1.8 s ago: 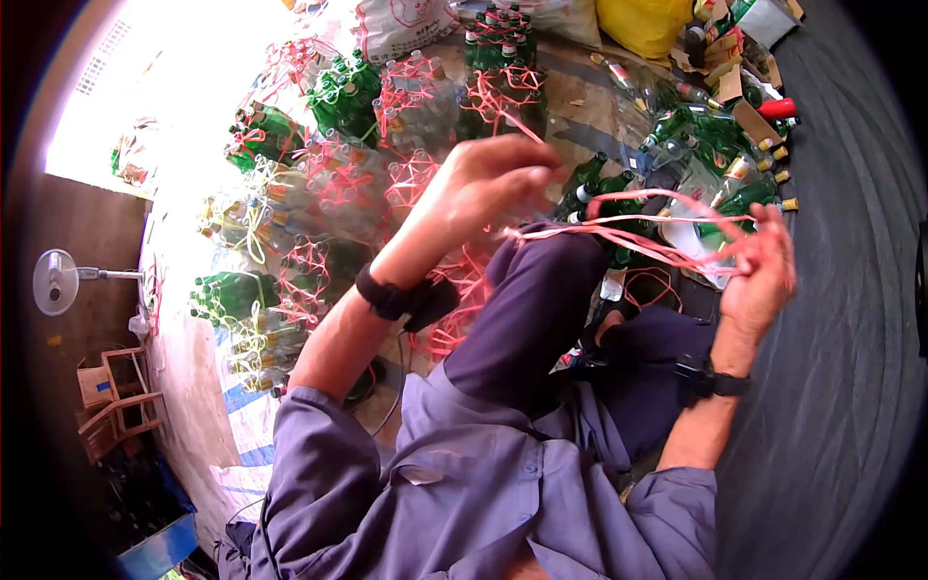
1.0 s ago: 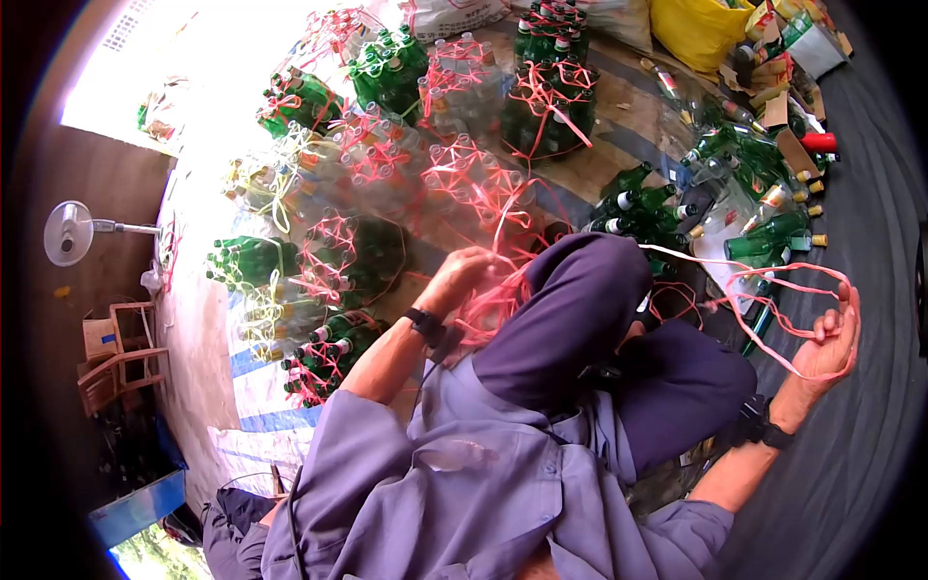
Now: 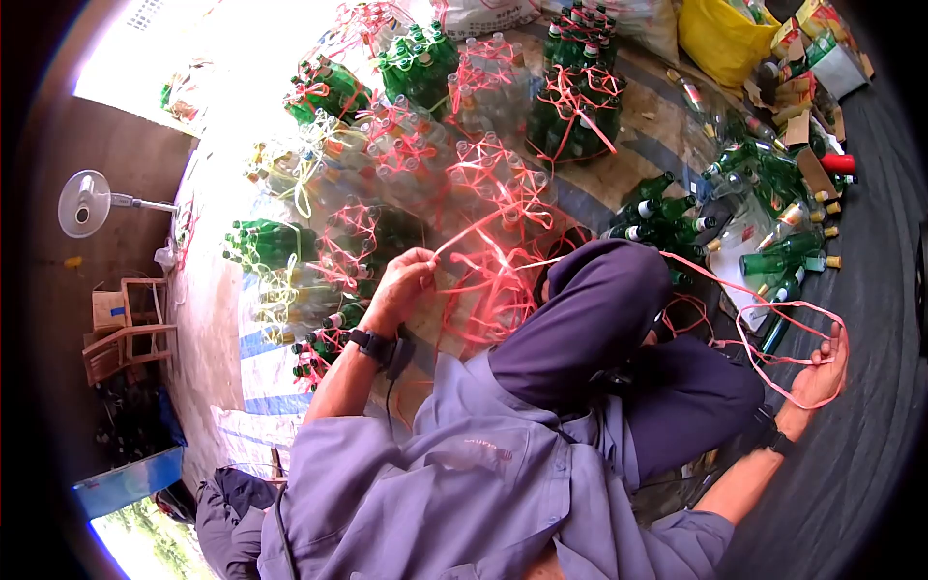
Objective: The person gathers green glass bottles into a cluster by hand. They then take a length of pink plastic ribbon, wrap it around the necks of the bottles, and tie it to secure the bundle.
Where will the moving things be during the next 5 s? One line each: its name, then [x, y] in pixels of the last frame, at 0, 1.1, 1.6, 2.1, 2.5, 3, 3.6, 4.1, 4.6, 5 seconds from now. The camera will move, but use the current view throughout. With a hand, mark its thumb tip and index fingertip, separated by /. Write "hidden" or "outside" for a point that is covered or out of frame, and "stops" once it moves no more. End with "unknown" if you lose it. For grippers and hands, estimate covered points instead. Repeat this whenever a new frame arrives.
length of pink plastic ribbon: [768, 312] [843, 350] [787, 367] [706, 325] [702, 323] [726, 324] [695, 194] [805, 220] [845, 247] [823, 227]
tangled bunch of pink ribbons: [493, 283] [539, 266] [551, 258] [586, 277] [576, 275] [589, 327] [896, 310] [794, 329] [559, 275] [559, 277]
left hand: [433, 259]/[436, 258] [450, 170]/[465, 168] [482, 53]/[513, 52] [578, 16]/[618, 34] [585, 14]/[626, 35] [652, 16]/[687, 50] [791, 9]/[807, 58] [796, 93]/[787, 101] [652, 228]/[645, 220] [640, 258]/[649, 254]
right hand: [845, 334]/[841, 321] [910, 384]/[912, 369] [866, 408]/[865, 396] [782, 393]/[776, 392] [754, 404]/[748, 402] [771, 325]/[772, 311] [644, 201]/[644, 184] [799, 196]/[782, 197] [886, 233]/[870, 220] [861, 211]/[846, 199]

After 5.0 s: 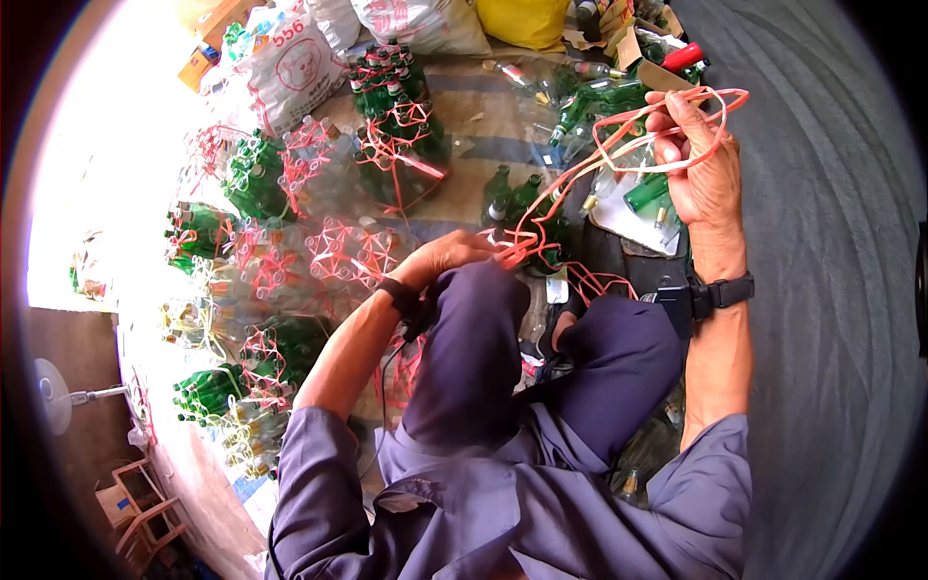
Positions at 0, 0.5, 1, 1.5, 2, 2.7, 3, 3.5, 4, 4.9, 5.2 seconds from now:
length of pink plastic ribbon: [638, 142] [644, 151] [611, 174] [595, 188] [649, 181] [632, 194] [614, 199] [609, 202] [637, 197] [596, 249] [595, 265]
tangled bunch of pink ribbons: [413, 331] [486, 249] [414, 270] [367, 278] [363, 306] [397, 335] [391, 346] [396, 348] [401, 357] [444, 310] [467, 286]
left hand: [490, 269]/[499, 260] [492, 243]/[496, 251] [426, 188]/[437, 191] [210, 195]/[237, 170] [202, 302]/[194, 297] [386, 422]/[388, 427] [351, 354]/[364, 334] [345, 362]/[354, 357] [379, 436]/[383, 429] [552, 307]/[558, 260] [463, 237]/[473, 236]
right hand: [677, 95]/[654, 94] [680, 121]/[663, 117] [632, 153]/[619, 158] [633, 159]/[620, 161] [721, 161]/[709, 153] [721, 170]/[707, 163] [709, 174]/[696, 167] [694, 173]/[682, 167] [705, 173]/[688, 169] [583, 243]/[559, 244] [649, 249]/[631, 253]

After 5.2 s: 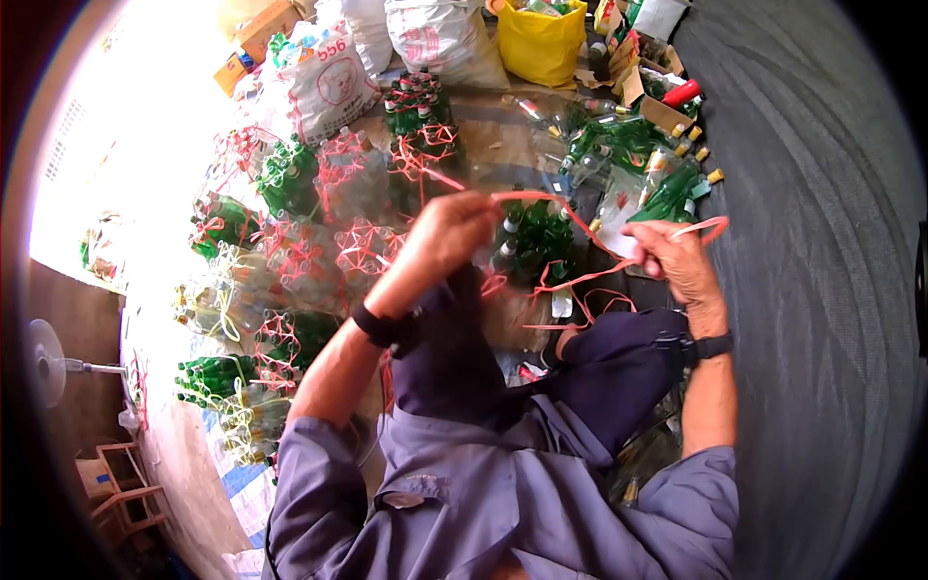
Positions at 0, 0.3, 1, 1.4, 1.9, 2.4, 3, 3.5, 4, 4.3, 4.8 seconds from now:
length of pink plastic ribbon: [594, 239] [607, 230] [651, 193] [629, 221] [608, 294] [584, 302] [618, 265] [615, 260] [631, 226] [636, 226] [623, 243]
left hand: [490, 212]/[498, 215] [420, 148]/[432, 154] [417, 165]/[420, 159] [430, 180]/[433, 177] [545, 284]/[541, 281] [542, 322]/[536, 319] [487, 244]/[488, 241] [444, 200]/[446, 192] [426, 177]/[431, 173] [414, 171]/[418, 167] [395, 167]/[398, 162]
right hand: [638, 226]/[624, 234] [736, 250]/[732, 262] [868, 269]/[884, 263] [829, 275]/[831, 274] [701, 287]/[712, 260] [578, 331]/[574, 323] [755, 278]/[756, 280] [772, 324]/[773, 328] [826, 303]/[830, 301] [824, 309]/[826, 307] [805, 325]/[808, 322]

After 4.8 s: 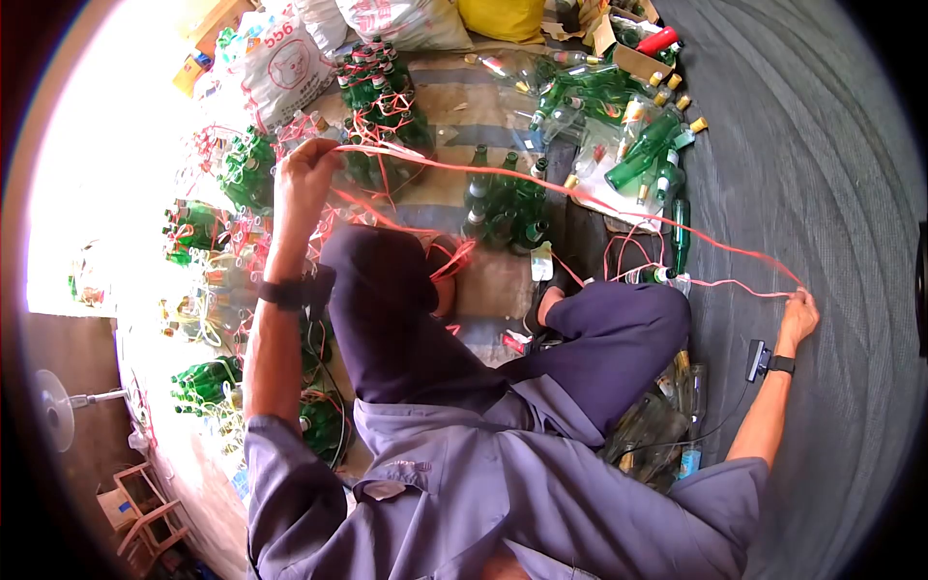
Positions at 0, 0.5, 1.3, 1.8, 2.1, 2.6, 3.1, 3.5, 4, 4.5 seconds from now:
length of pink plastic ribbon: [594, 203] [573, 275] [577, 258] [613, 187] [591, 169] [569, 156] [571, 162] [566, 162] [557, 172] [550, 181]
tangled bunch of pink ribbons: [452, 255] [452, 255] [452, 255] [452, 255] [426, 271] [415, 278] [414, 266] [404, 283] [388, 337] [384, 313]
left hand: [330, 150]/[335, 143] [488, 259]/[496, 264] [431, 274]/[434, 268] [407, 202]/[416, 201] [451, 268]/[450, 252] [452, 277]/[452, 269] [457, 264]/[460, 257] [442, 286]/[437, 283] [391, 364]/[390, 364] [390, 338]/[387, 338]
right hand: [803, 286]/[806, 282] [601, 263]/[600, 235] [643, 259]/[629, 270] [723, 151]/[708, 143] [661, 160]/[646, 157] [618, 166]/[604, 174] [608, 174]/[596, 184] [603, 173]/[592, 182] [591, 177]/[579, 184] [569, 178]/[561, 186]

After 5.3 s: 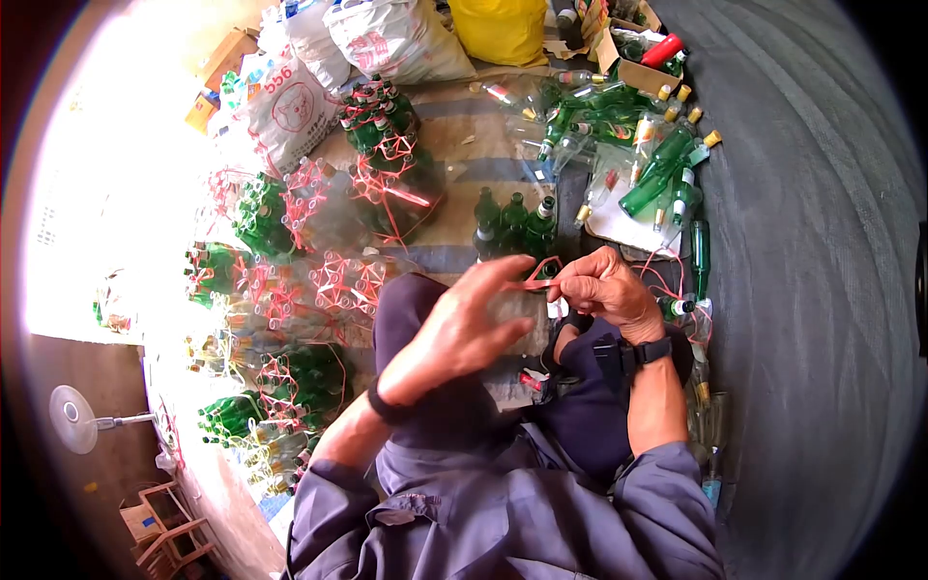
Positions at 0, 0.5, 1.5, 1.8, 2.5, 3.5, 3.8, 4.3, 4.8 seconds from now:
length of pink plastic ribbon: [558, 278] [570, 235] [529, 261] [507, 251] [547, 177] [568, 282] [569, 289] [547, 302] [523, 306]
left hand: [525, 321]/[527, 257] [461, 288]/[460, 297] [298, 317]/[299, 329] [301, 300]/[299, 314] [449, 214]/[453, 216] [471, 306]/[472, 308] [476, 304]/[476, 309] stops
right hand: [564, 279]/[553, 294] [649, 212]/[632, 222] [713, 221]/[704, 221] [692, 213]/[680, 207] [590, 207]/[587, 209] [566, 293]/[562, 299] [551, 313]/[551, 321] [521, 340]/[521, 343] [462, 342]/[467, 341]

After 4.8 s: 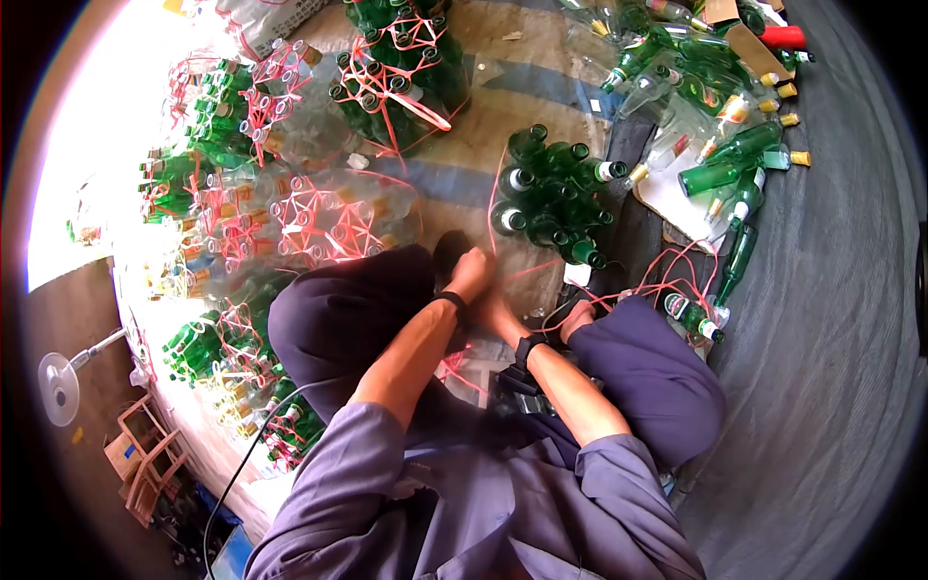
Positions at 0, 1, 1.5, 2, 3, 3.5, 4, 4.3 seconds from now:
length of pink plastic ribbon: [539, 267] [526, 268] [519, 263] [510, 263] [508, 261] [494, 249] [498, 255] [497, 247]
left hand: [488, 255]/[482, 260] [491, 268]/[493, 272] [493, 249]/[493, 253] [487, 251]/[491, 254] [477, 258]/[477, 263] [473, 244]/[477, 243] [468, 201]/[465, 205] [468, 208]/[465, 211]
right hand: [460, 297]/[464, 294] [483, 299]/[484, 300] [503, 284]/[495, 287] [496, 285]/[493, 287] [505, 258]/[501, 248] [479, 249]/[475, 254] [526, 244]/[524, 250] [524, 240]/[523, 244]

